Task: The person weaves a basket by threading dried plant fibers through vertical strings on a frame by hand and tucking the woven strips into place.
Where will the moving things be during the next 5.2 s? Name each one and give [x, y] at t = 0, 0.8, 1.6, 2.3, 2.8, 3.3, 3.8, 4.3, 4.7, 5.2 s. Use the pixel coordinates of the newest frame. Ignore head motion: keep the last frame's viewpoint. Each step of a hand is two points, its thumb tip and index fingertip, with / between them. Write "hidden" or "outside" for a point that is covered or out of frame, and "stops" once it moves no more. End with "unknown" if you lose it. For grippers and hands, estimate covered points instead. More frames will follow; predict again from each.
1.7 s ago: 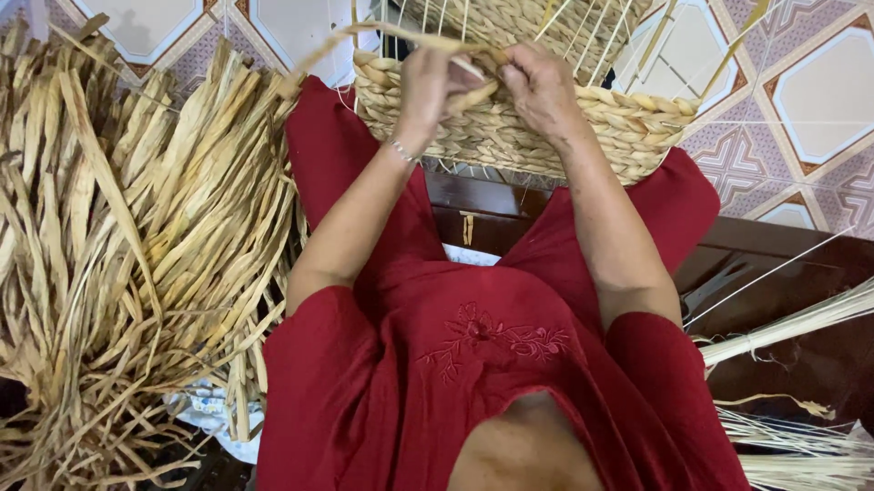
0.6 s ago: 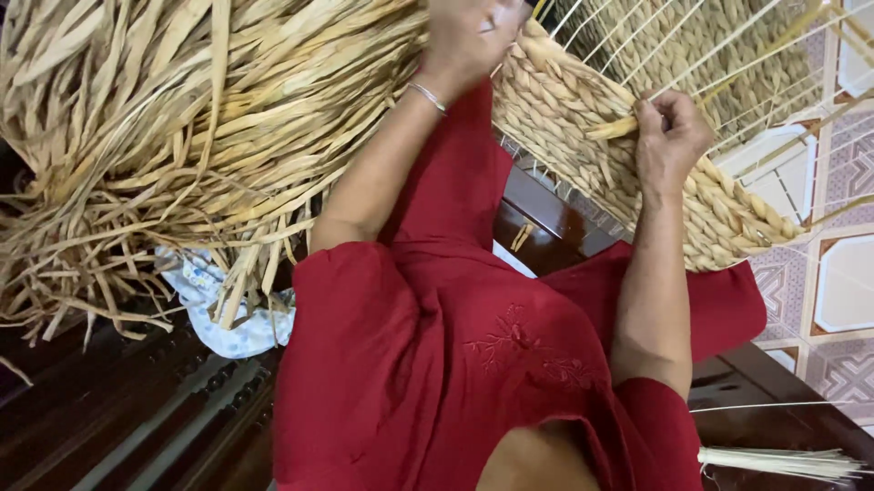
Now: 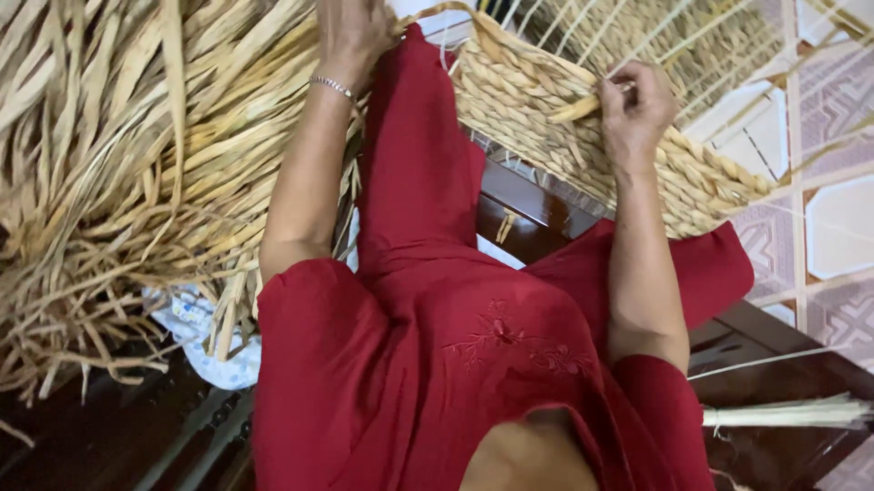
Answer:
partly woven basket on frame: [594, 136] [614, 142] [617, 137] [626, 141] [622, 143] [619, 133] [613, 130] [629, 119] [623, 119] [630, 123]
dried plant fiber strip: [485, 23] [501, 5] outside hidden hidden [529, 117] [471, 103] [428, 75] [425, 79] [533, 77]
dried plant fiber strip: hidden [460, 20] [437, 24] [431, 77] [423, 74] [379, 138] [416, 147] [379, 104] [373, 112] [393, 92]
dried plant fiber strip: hidden outside outside outside outside outside [432, 1] [460, 6] [449, 6] [465, 6]
left hand: outside/[375, 8] [600, 77]/[596, 71] [595, 45]/[605, 31] [584, 79]/[578, 83] [554, 66]/[552, 43] [496, 139]/[471, 140] outside [588, 44]/[593, 18] [579, 50]/[579, 44] [511, 88]/[502, 66]
right hand: [609, 77]/[609, 72] [611, 87]/[617, 88] [611, 67]/[607, 48] [608, 60]/[611, 53] [590, 64]/[588, 68] [593, 59]/[601, 66] [599, 64]/[603, 58] [591, 69]/[598, 66] [607, 44]/[609, 44] [599, 35]/[594, 27]

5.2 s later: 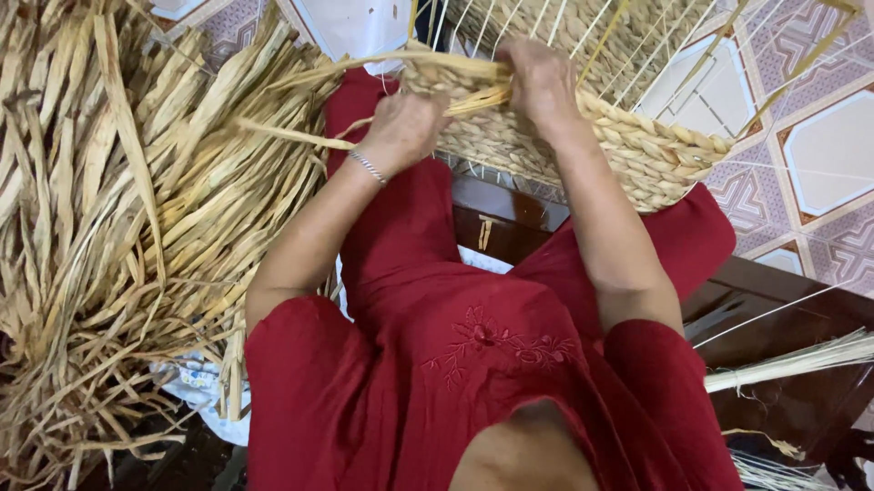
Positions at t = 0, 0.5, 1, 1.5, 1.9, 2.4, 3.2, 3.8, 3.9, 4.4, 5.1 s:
dried plant fiber strip: [339, 145] [383, 56] [392, 48] [378, 0] [357, 26] [329, 33] [336, 43] [366, 57] [375, 86] [424, 115] [344, 60]
dried plant fiber strip: [382, 57] [321, 87] [343, 77] [354, 138] [340, 144] [388, 142] [322, 8] [501, 9] [482, 12] [443, 56] [384, 38]
left hand: [447, 117]/[435, 99] [484, 66]/[507, 44] [497, 10]/outside [466, 78]/[487, 86] [455, 76]/[459, 60] [429, 47]/[420, 28] unknown
right hand: [513, 54]/[506, 49] [510, 65]/[508, 67] [511, 65]/[510, 64] [501, 63]/[504, 56] [494, 71]/[502, 84] [505, 54]/[514, 68] [492, 71]/[490, 67] [506, 55]/[504, 55] [503, 54]/[501, 53] [493, 64]/[493, 70] [484, 67]/[477, 50]

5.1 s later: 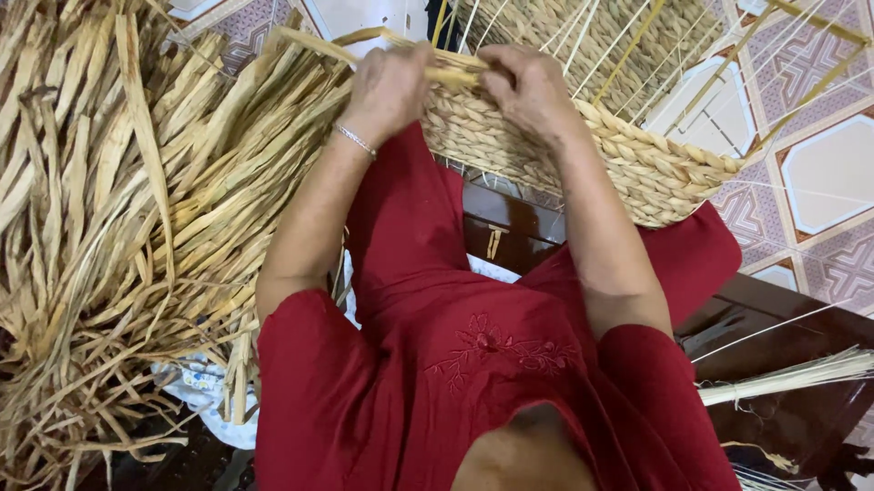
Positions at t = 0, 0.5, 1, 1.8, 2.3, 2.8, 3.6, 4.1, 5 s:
dried plant fiber strip: [348, 57] outside [431, 11] [433, 61] [441, 60] [435, 67] [356, 78] [425, 85] [402, 67]
dried plant fiber strip: [389, 37] [375, 48] [361, 76] [442, 91] [437, 84] [444, 14] [446, 2] [327, 28] [391, 28]
left hand: [426, 80]/[419, 69] [456, 61]/[468, 45] [420, 4]/[438, 16] [438, 65]/[430, 32] [433, 94]/[421, 79] [399, 18]/outside [400, 37]/[438, 55] [431, 49]/[418, 27] [395, 31]/[378, 21]
right hand: [488, 69]/[482, 51] [490, 65]/[494, 63] [491, 59]/[492, 59] [474, 60]/[478, 70] [487, 53]/[496, 19] [472, 64]/[476, 59] [479, 47]/[481, 36] [473, 47]/[473, 45] [444, 75]/[446, 61]

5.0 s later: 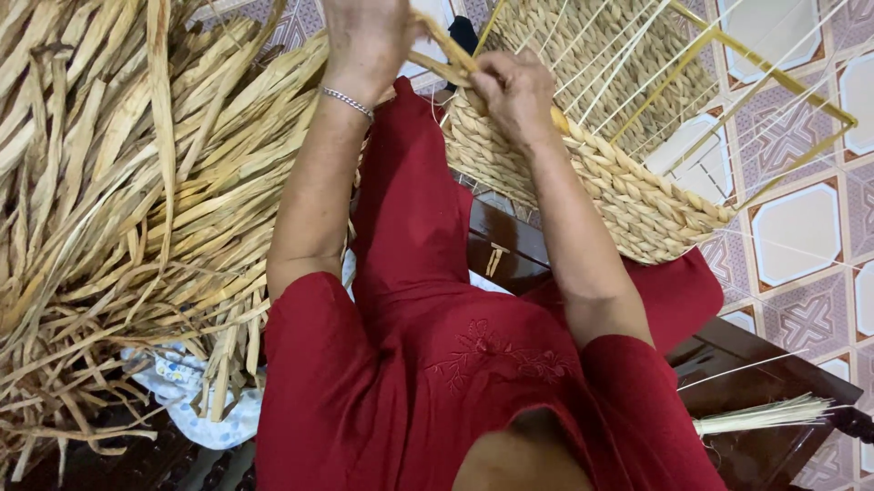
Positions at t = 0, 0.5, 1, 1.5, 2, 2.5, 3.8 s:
partly woven basket on frame: [583, 161] [584, 159] [586, 158] [584, 154] [578, 144] stops
dried plant fiber strip: [430, 64] [459, 66] [496, 24] [502, 12] [481, 16] outside [437, 34]
dried plant fiber strip: [426, 25] [357, 25] [472, 84] [451, 87] [455, 76] [460, 76] [438, 74]
left hand: [431, 28]/[416, 16] [444, 35]/[435, 37] [462, 75]/[451, 88] [473, 71]/[487, 69] [468, 50]/[474, 46] [446, 54]/[462, 50] [430, 37]/[421, 23]
right hand: [469, 79]/[473, 66] [464, 76]/[477, 68] [499, 58]/[511, 34] [460, 64]/[482, 72] [481, 59]/[488, 28] [499, 57]/[484, 14] [488, 56]/[486, 54]

